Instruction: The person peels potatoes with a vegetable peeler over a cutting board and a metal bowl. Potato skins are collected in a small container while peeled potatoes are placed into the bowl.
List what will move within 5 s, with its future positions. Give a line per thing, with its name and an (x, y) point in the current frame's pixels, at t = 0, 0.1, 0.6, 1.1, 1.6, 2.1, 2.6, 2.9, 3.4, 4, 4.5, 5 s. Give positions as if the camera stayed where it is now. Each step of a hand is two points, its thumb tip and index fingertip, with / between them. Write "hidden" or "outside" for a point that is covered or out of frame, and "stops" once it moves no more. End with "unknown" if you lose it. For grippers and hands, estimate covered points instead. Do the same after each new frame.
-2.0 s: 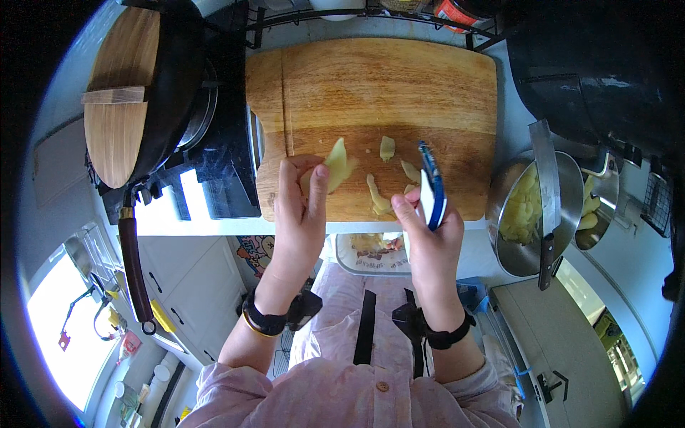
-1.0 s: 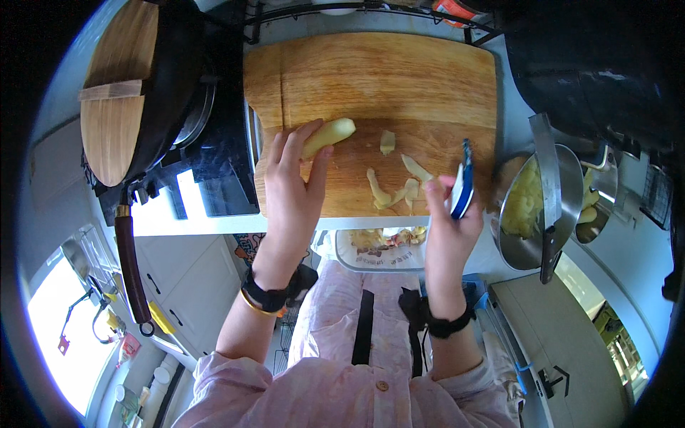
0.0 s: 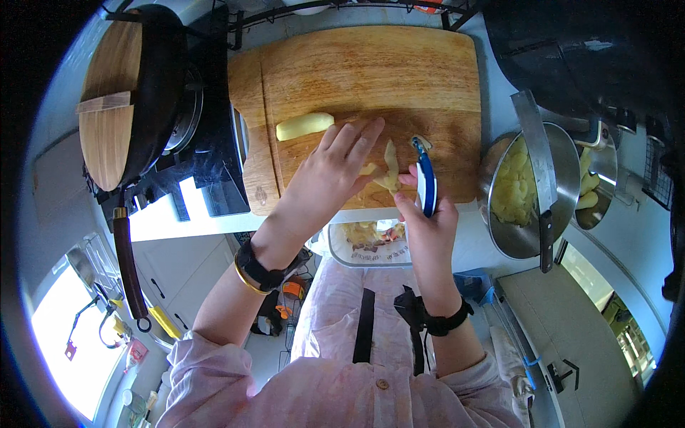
peeled yellow potato piece: (304, 126) (304, 126) (304, 126) (304, 126) (304, 126) (304, 126) (304, 126) (304, 126) (304, 126) (338, 142) (350, 131) (361, 149)
blue and white vegetable peeler: (425, 180) (416, 178) (444, 200) (413, 223) (412, 219) (417, 231) (425, 242) (428, 248) (424, 245) (420, 239) (421, 220) (422, 218)
bunch of thin potato peel strips: (385, 173) (382, 171) (393, 178) (396, 189) (393, 192) (390, 195) hidden hidden hidden hidden hidden hidden
small squarish potato slice: (423, 143) (423, 143) (423, 143) (423, 143) (423, 143) (423, 143) (409, 144) (401, 144) hidden hidden hidden hidden
left hand: (366, 179)/(377, 125) (366, 174)/(376, 127) (390, 195)/(401, 159) (377, 193)/(393, 165) (369, 213)/(384, 191) (393, 200)/(390, 182) (464, 189)/(474, 165) (401, 151)/(408, 137) (449, 188)/(460, 167) (334, 158)/(328, 132) (343, 119)/(341, 95) (343, 158)/(358, 136)
right hand: (398, 193)/(407, 178) (390, 191)/(402, 176) (413, 212)/(421, 196) (386, 222)/(391, 207) (381, 223)/(386, 212) (388, 240)/(392, 219) (404, 249)/(403, 232) (406, 255)/(404, 240) (406, 254)/(408, 236) (411, 240)/(418, 226) (411, 220)/(419, 206) (412, 217)/(425, 191)

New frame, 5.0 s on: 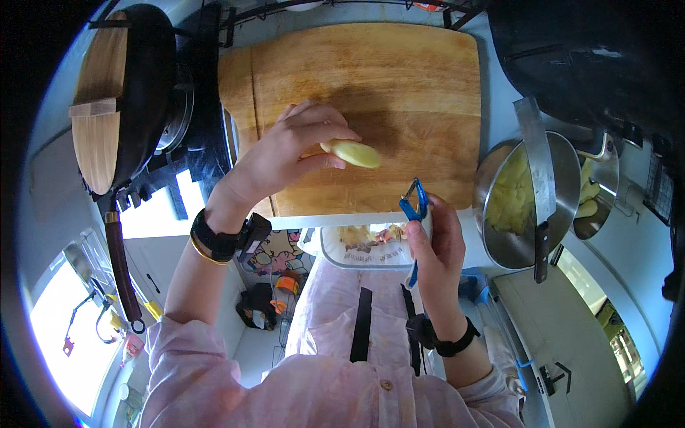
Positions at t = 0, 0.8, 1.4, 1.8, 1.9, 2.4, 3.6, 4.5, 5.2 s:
peeled yellow potato piece: (353, 153) (346, 157) (336, 153) (321, 152) (320, 151) (322, 166) (327, 167) (317, 181) (339, 188)
blue and white vegetable peeler: (415, 225) (388, 189) (417, 207) (410, 214) (409, 213) (388, 207) (355, 184) (401, 212) (403, 187)
left hand: (335, 161)/(351, 139) (340, 165)/(348, 140) (323, 163)/(328, 142) (318, 166)/(311, 146) (317, 165)/(309, 144) (321, 174)/(326, 145) (316, 176)/(321, 150) (337, 187)/(319, 158) (350, 188)/(341, 161)
right hand: (404, 224)/(419, 196) (368, 198)/(394, 161) (395, 215)/(429, 179) (388, 222)/(415, 185) (386, 223)/(413, 185) (370, 219)/(394, 174) (341, 197)/(356, 148) (429, 170)/(382, 178) (421, 208)/(387, 205)

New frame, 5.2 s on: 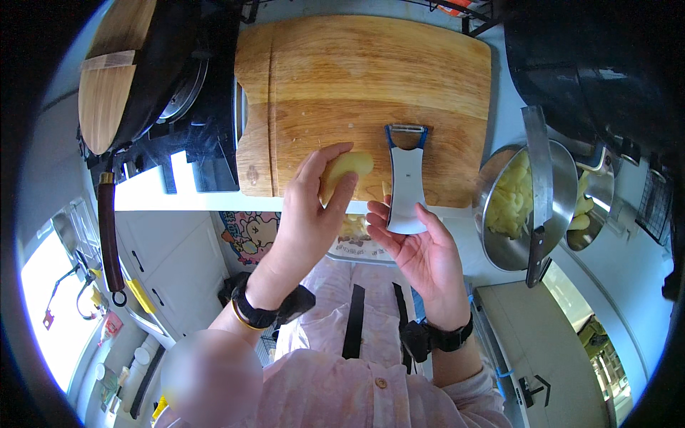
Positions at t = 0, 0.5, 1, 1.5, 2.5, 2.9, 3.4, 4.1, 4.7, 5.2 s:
peeled yellow potato piece: (346, 170) (413, 230) (440, 269) (511, 318) (561, 297) (589, 237) (581, 246) (556, 249) (538, 251) (509, 236)
blue and white vegetable peeler: (406, 180) (431, 179) (456, 226) (524, 330) (524, 314) (508, 315) (515, 234) (388, 186) (328, 151) (328, 151)
cleaver with dark wooden handle: (541, 189) (541, 189) (541, 189) (541, 189) (541, 189) (541, 189) (541, 189) (541, 189) (541, 189) (516, 180)
left hand: (355, 174)/(348, 147) (415, 247)/(398, 217) (444, 290)/(428, 263) (476, 343)/(504, 328) (504, 326)/(508, 301) (491, 326)/(493, 295) (515, 244)/(506, 217) (390, 205)/(381, 181) (376, 199)/(378, 178) (364, 198)/(373, 185)
right hand: (421, 202)/(388, 196) (417, 245)/(403, 217) (462, 303)/(470, 260) (510, 325)/(491, 305) (573, 277)/(580, 295) (602, 216)/(604, 229) (591, 226)/(595, 240) (528, 225)/(524, 204) (536, 234)/(538, 216) (502, 224)/(511, 218)

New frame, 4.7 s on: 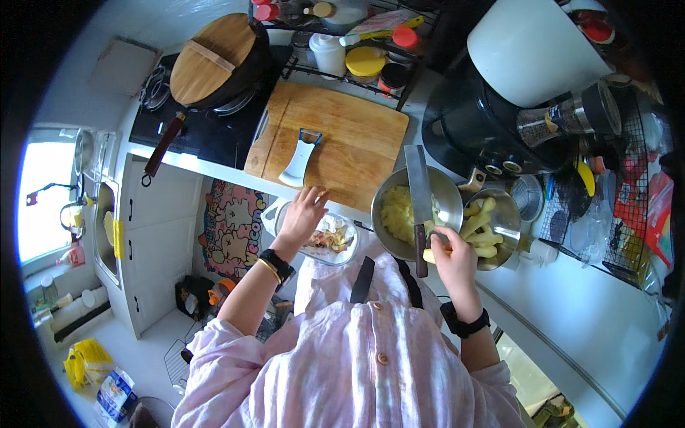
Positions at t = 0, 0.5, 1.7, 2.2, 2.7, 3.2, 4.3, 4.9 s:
peeled yellow potato piece: (432, 255) (415, 251) hidden (419, 232) (414, 228) (421, 220) (425, 223) (441, 216)
blue and white vegetable peeler: (301, 157) (301, 157) (306, 165) (394, 244) (393, 243) (399, 243) (406, 239) (402, 238)
cleaver with dark wooden handle: (420, 203) (416, 202) (337, 105) (347, 112) stops
left hand: (322, 208)/(326, 193) (315, 205)/(323, 197) (315, 192)/(310, 181) (393, 259)/(392, 251) (391, 256)/(389, 253) (396, 255)/(392, 245) (399, 255)/(397, 251) (396, 250)/(393, 250)
right hand: (428, 238)/(434, 229) (407, 238)/(419, 240) (359, 124)/(362, 126) (424, 216)/(435, 227) (425, 208)/(434, 218) (431, 202)/(439, 211) (440, 205)/(448, 216) (446, 202)/(453, 214)

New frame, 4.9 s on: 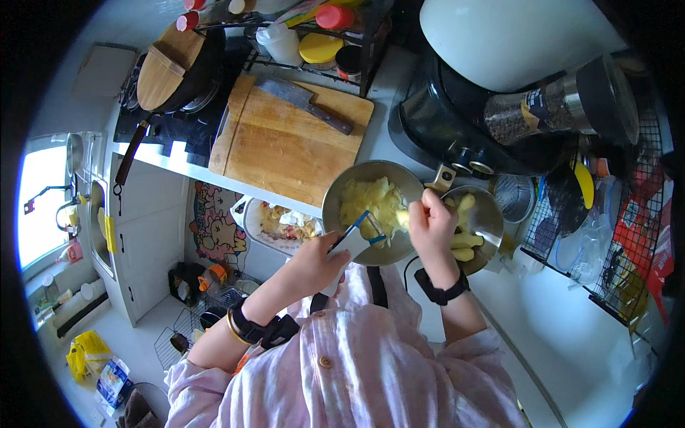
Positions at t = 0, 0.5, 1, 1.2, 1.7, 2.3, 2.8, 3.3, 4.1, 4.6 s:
peeled yellow potato piece: (404, 217) (386, 225) (406, 219) (384, 227) (406, 219) (379, 235) (368, 232) (410, 220) (430, 231) (405, 215)
blue and white vegetable peeler: (352, 243) (356, 244) (352, 247) (354, 249) (350, 246) (353, 249) (346, 250) (329, 247) (348, 241) (343, 229)
left hand: (348, 254)/(348, 253) (351, 258)/(348, 259) (348, 261)/(347, 259) (350, 264)/(349, 262) (346, 261)/(346, 260) (349, 263)/(348, 266) (342, 261)/(340, 264) (325, 261)/(326, 261) (344, 254)/(346, 256) (345, 246)/(349, 236)
right hand: (410, 202)/(417, 216) (397, 208)/(405, 221) (409, 204)/(418, 218) (399, 208)/(407, 221) (415, 203)/(422, 218) (391, 222)/(400, 233) (373, 225)/(383, 228) (418, 206)/(423, 216) (431, 209)/(440, 226) (412, 199)/(417, 217)

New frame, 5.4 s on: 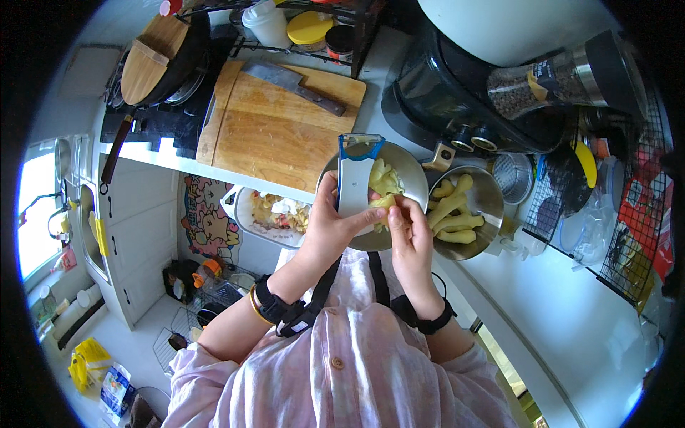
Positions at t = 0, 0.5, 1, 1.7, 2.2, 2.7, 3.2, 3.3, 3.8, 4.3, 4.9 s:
peeled yellow potato piece: (383, 205) (398, 222) (438, 231) (387, 209) (397, 218) (395, 210) (404, 225) (408, 227) (401, 241) (397, 242) (399, 233)
blue and white vegetable peeler: (355, 180) (372, 183) (353, 183) (347, 191) (354, 192) (346, 190) (370, 214) (377, 217) (381, 229) (367, 244) (370, 233)
left hand: (381, 211)/(361, 177) (382, 208)/(373, 181) (367, 201)/(362, 189) (359, 208)/(361, 195) (361, 221)/(355, 196) (347, 198)/(350, 195) (368, 236)/(364, 198) (367, 231)/(364, 199) (378, 218)/(383, 205) (373, 214)/(379, 203) (365, 204)/(372, 187)
right hand: (391, 209)/(390, 199) (406, 225)/(398, 215) (446, 230)/(437, 223) (374, 214)/(393, 199) (369, 218)/(382, 212) (376, 208)/(385, 200) (377, 217)/(378, 210) (380, 218)/(380, 213) (370, 235)/(373, 229) (368, 237)/(370, 240) (372, 228)/(373, 228)

